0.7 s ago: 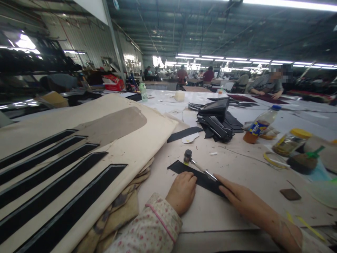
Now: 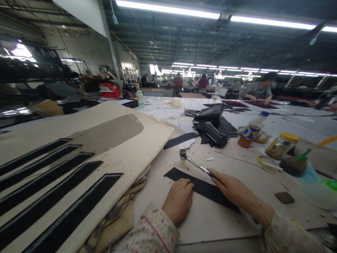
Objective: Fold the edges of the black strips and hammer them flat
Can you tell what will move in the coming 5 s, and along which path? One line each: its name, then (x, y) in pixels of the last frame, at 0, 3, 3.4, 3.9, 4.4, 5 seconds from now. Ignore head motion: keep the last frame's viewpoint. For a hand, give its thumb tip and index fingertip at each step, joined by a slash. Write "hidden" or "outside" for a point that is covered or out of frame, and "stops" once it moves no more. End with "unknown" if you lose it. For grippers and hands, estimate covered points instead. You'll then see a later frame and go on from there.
small hammer with black handle: (204, 169) (195, 167) (197, 167) (207, 175) stops
black strip with gray glued edges: (75, 213) (75, 234) outside (170, 222) (201, 210) (217, 232)
left hand: (190, 192)/(195, 187) (102, 203)/(100, 199) (98, 220)/(106, 198) (195, 207)/(192, 199) (181, 210)/(181, 201) (179, 190)/(185, 173)
right hand: (213, 179)/(206, 169) (194, 174)/(191, 173) (192, 173)/(190, 172) unknown

